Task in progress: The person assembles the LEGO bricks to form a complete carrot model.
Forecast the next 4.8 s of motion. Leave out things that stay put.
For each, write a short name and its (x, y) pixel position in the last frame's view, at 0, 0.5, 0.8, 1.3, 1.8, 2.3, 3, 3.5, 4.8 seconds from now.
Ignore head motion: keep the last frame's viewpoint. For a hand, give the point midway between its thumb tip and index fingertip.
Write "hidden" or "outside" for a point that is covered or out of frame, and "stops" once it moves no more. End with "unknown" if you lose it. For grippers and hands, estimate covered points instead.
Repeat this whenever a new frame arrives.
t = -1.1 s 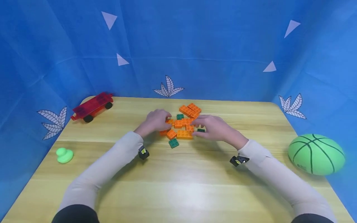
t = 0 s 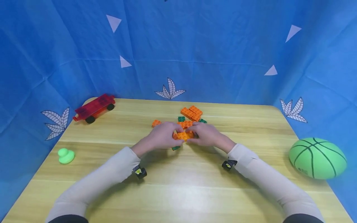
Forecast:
small light-orange square brick: (177, 136) (185, 160) (186, 158) (186, 156) (185, 158) stops
long light-orange brick: (187, 136) (186, 136) (186, 133) (191, 129) (192, 139) (187, 146) (187, 153) stops
left hand: (185, 137) (188, 160) (189, 158) (188, 153) (188, 140) (185, 148) (184, 156) stops
right hand: (187, 137) (186, 137) (186, 134) (191, 130) (193, 140) (190, 148) (189, 157) stops

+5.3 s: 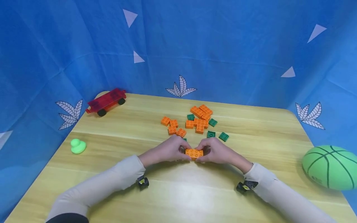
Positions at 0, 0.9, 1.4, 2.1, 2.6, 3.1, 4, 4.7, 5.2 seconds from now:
long orange brick: (201, 123) (201, 123) (201, 123) (203, 122) (203, 121) (198, 125) (188, 144) (189, 147) (190, 148)
left hand: (193, 156) (172, 119) (179, 115) (201, 122) (204, 123) (201, 126) (191, 147) (194, 150) (194, 150)

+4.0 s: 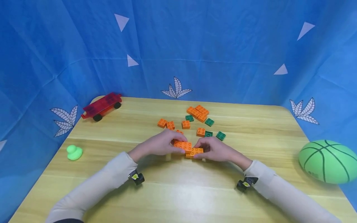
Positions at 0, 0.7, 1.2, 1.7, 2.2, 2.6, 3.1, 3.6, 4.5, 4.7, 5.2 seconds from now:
long orange brick: (202, 110) (202, 110) (202, 110) (202, 110) (202, 110) (202, 110) (201, 110) (201, 110) (206, 109) (209, 106) (205, 113)
right hand: (195, 154) (196, 154) (195, 153) (196, 154) (195, 153) (202, 121) (201, 119) (201, 111) (206, 108) (207, 107) (202, 114)

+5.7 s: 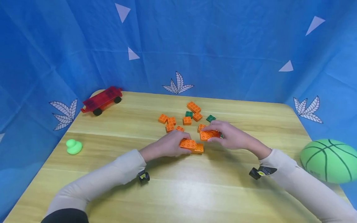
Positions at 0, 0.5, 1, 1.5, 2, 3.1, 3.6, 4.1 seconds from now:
long orange brick: (210, 134) (205, 143) stops
left hand: (192, 148) (192, 148) (192, 149) (192, 149) (192, 148) (195, 146) (190, 128) (167, 118)
right hand: (205, 136) (201, 143) (200, 145) (198, 145) stops

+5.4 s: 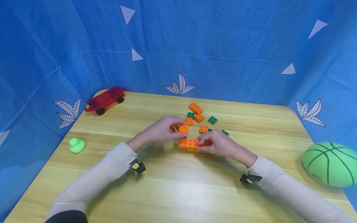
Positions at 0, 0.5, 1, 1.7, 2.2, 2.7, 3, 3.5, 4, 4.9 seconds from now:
small orange square brick: (183, 129) (183, 135) (183, 139) (184, 139) (184, 139) (184, 139) (184, 139) (184, 140) (185, 140) (188, 141)
left hand: (187, 131) (188, 138) (187, 141) (187, 142) (187, 142) (189, 142) (188, 142) (187, 142) (190, 144) (200, 147)
right hand: (197, 148) (197, 148) (198, 148) (197, 149) (197, 149) (198, 149) (198, 149) (198, 149) (197, 149) (205, 129)

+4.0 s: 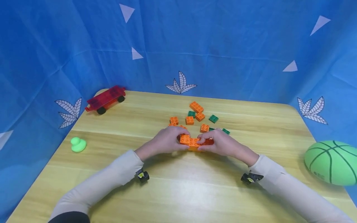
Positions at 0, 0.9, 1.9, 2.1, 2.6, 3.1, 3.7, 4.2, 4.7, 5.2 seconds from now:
small orange square brick: (205, 128) (205, 129) (214, 135) (214, 139) stops
left hand: (191, 143) (201, 146) (198, 147) (198, 148) (198, 147) (198, 148) (198, 147) (198, 147) (199, 147) (179, 125)
right hand: (198, 148) (206, 128) (212, 137) (212, 141) (213, 143) (212, 144) (211, 143) (211, 144) (211, 143) (204, 142)

